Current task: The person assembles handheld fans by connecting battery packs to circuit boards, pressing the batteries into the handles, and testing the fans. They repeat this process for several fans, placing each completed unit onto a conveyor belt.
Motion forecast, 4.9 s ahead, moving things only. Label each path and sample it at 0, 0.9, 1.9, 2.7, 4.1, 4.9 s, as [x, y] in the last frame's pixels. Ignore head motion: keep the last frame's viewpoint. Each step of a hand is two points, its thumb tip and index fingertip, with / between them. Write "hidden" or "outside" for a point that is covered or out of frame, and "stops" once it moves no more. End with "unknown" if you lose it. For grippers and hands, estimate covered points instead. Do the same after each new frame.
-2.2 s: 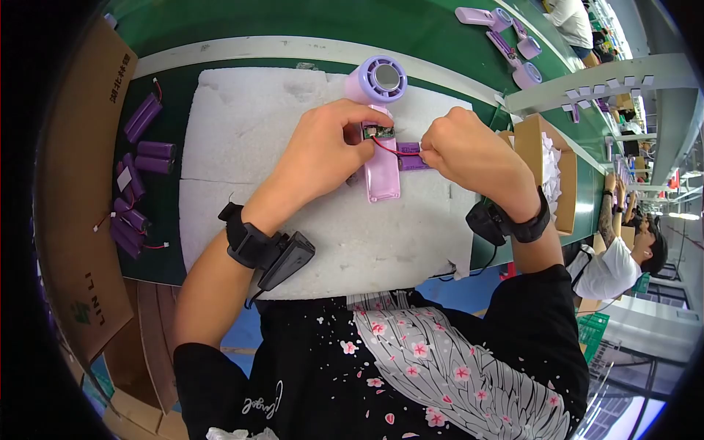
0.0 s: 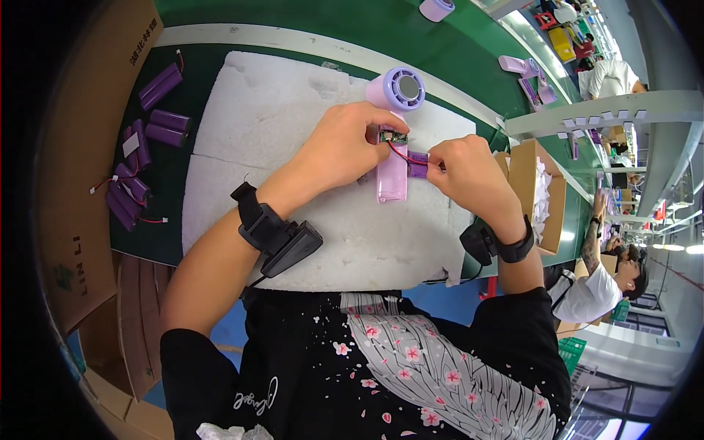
lilac handheld fan: [394, 130] [394, 129] [401, 124] [410, 119] stops
purple battery pack: [421, 165] [428, 172] [434, 171] [443, 180] [415, 165] [409, 163]
right hand: [436, 166]/[437, 163] [436, 167]/[439, 163] [412, 188]/[411, 153] [422, 234]/[410, 149] [395, 212]/[413, 195] [389, 208]/[413, 192]

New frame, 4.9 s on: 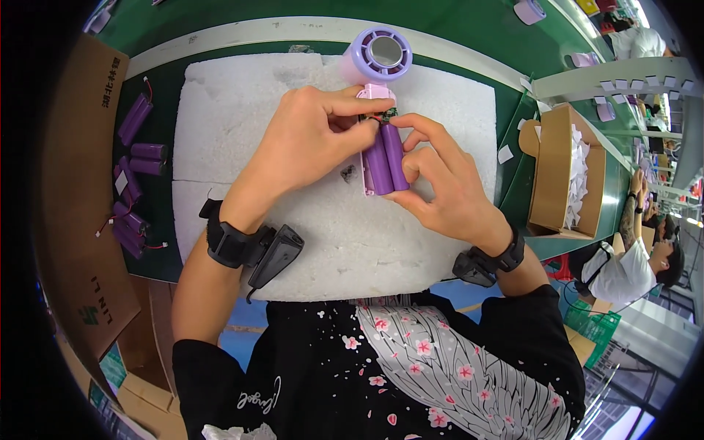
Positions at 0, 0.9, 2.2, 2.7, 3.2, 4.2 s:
lilac handheld fan: [377, 103] [373, 100] [388, 119] [380, 92] outside outside
purple battery pack: [385, 158] [384, 157] [389, 179] [385, 148] outside outside
lilac handheld fan: hidden [549, 19] [549, 19] [549, 19] [549, 19] outside
left hand: [363, 126]/[382, 101] [386, 148]/[393, 105] [386, 165]/[396, 122] [378, 139]/[386, 93] [342, 118]/[348, 99] [285, 85]/[298, 60]
right hand: [391, 194]/[414, 178] [397, 195]/[429, 173] [387, 147]/[396, 140] [389, 171]/[395, 118] outside outside

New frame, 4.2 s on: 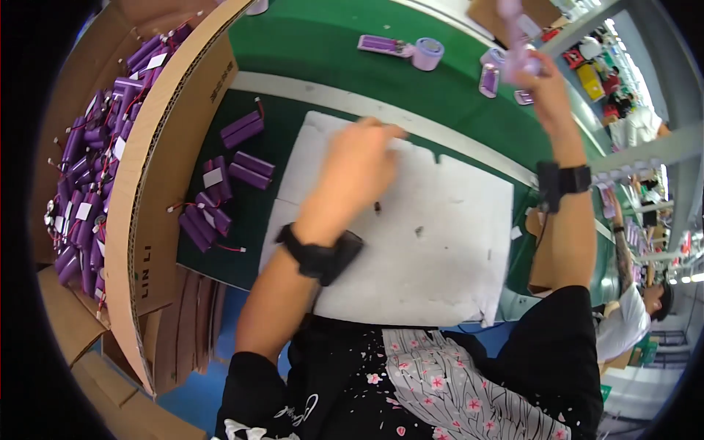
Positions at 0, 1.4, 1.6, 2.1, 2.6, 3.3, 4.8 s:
lilac handheld fan: [517, 44] [436, 194] [436, 197] [442, 198] [447, 199] [448, 200] [442, 201]
purple battery pack: [252, 169] [448, 210] [454, 217] [467, 228] [457, 231] [460, 226] hidden
small green circuit board: hidden [412, 197] [410, 205] [423, 199] [430, 203] [430, 205] [424, 207]
left hand: [384, 153]/[397, 137] [417, 207]/[421, 196] [403, 212]/[417, 203] [425, 215]/[430, 200] [432, 219]/[432, 201] [428, 222]/[429, 204] [420, 221]/[431, 214]
right hand: [515, 70]/[518, 55] [433, 209]/[452, 186] [434, 215]/[455, 191] [444, 219]/[459, 203] [441, 217]/[443, 210] [443, 216]/[446, 210] [439, 227]/[444, 214]

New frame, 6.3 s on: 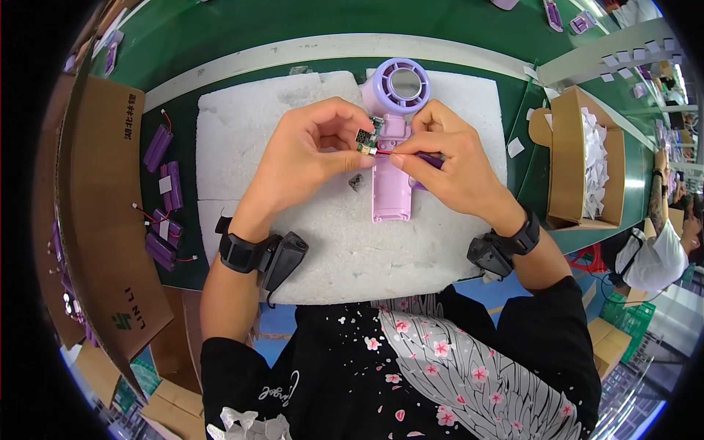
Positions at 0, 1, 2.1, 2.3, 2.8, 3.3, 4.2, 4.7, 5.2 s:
lilac handheld fan: [395, 134] [397, 134] [401, 131] [401, 131] [401, 132] [407, 132] stops
purple battery pack: [429, 163] [434, 166] [439, 182] stops
small green circuit board: [368, 137] [373, 138] [402, 134] [402, 134] [404, 138] stops
left hand: [368, 162]/[369, 131] [364, 160]/[373, 132] [370, 151]/[383, 129] [371, 153]/[383, 134] [389, 165]/[404, 122] [391, 164]/[410, 121] [398, 165]/[421, 119] [392, 161]/[415, 123] [385, 144]/[413, 119]
right hand: [398, 163]/[398, 155] [400, 165]/[397, 155] [401, 150]/[399, 121] [399, 150]/[400, 119] [406, 146]/[405, 127] [416, 151]/[410, 136] [424, 148]/[420, 134] [423, 145]/[416, 128] [424, 146]/[415, 128]

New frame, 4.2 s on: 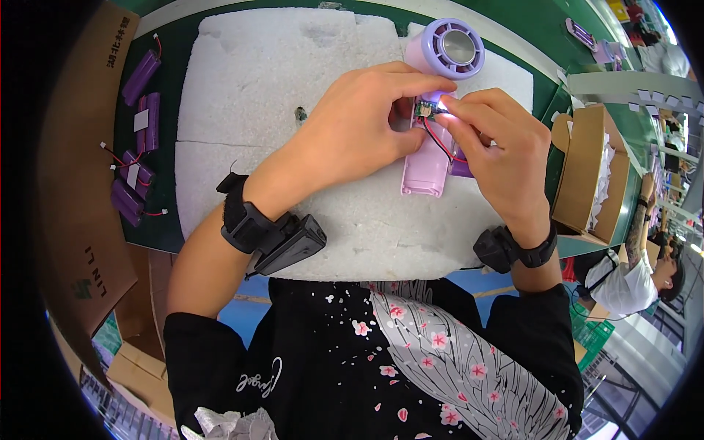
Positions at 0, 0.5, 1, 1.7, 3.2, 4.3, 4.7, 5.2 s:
lilac handheld fan: [436, 101] [434, 103] [435, 102] [429, 100] [421, 86] [419, 83] [412, 78] [409, 78]
purple battery pack: [462, 163] [462, 163] [462, 163] [462, 163] [461, 132] [464, 129] [465, 156] [462, 170]
small green circuit board: [430, 109] [430, 108] [430, 109] [426, 112] [418, 97] [416, 92] stops
left hand: [413, 133]/[448, 90] [407, 128]/[440, 92] [403, 108]/[438, 88] [400, 111]/[436, 97] [396, 105]/[431, 89] [396, 106]/[430, 86] [390, 105]/[423, 80] [398, 111]/[422, 79]
right hand: [447, 121]/[447, 105] [445, 117]/[443, 98] [446, 118]/[443, 97] [439, 123]/[453, 112] [479, 142]/[479, 136] [517, 149]/[528, 117] [462, 176]/[447, 118] [468, 229]/[442, 121]

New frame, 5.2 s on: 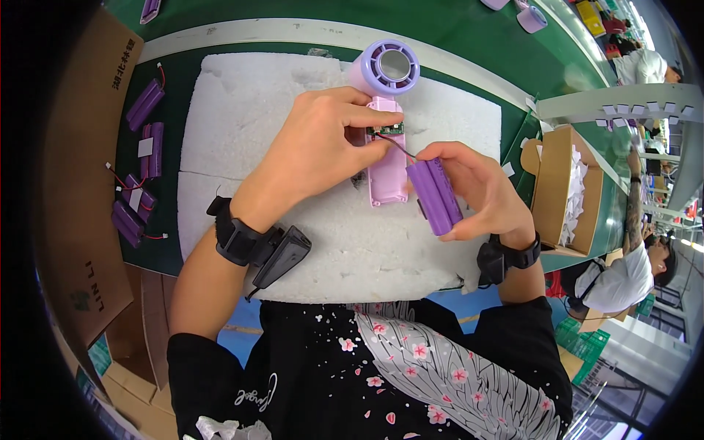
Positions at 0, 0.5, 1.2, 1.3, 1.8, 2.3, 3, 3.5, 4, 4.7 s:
lilac handheld fan: [385, 115] [376, 113] [387, 111] [387, 111] [379, 110] [365, 121] [401, 140] [374, 142] outside outside
purple battery pack: [433, 196] [400, 184] [394, 175] [392, 174] [394, 170] [393, 168] [388, 176] [397, 177] outside outside
lilac handheld fan: [538, 21] [538, 21] [538, 21] [538, 21] [538, 21] [538, 21] [538, 21] [538, 21] [538, 21] [575, 43]
left hand: [375, 145]/[396, 116] [377, 136]/[401, 115] [375, 137]/[403, 114] [372, 136]/[402, 113] [372, 136]/[404, 114] [387, 154]/[399, 119] [386, 172]/[401, 123] [386, 175]/[407, 129] [369, 122]/[377, 93] [373, 115]/[377, 106]
right hand: [442, 248]/[414, 153] [407, 222]/[400, 156] [400, 207]/[412, 181] [399, 206]/[417, 186] [397, 202]/[426, 189] [397, 202]/[424, 183] [383, 162]/[393, 135] [396, 204]/[398, 166] [466, 15]/[485, 1] [573, 46]/[584, 59]

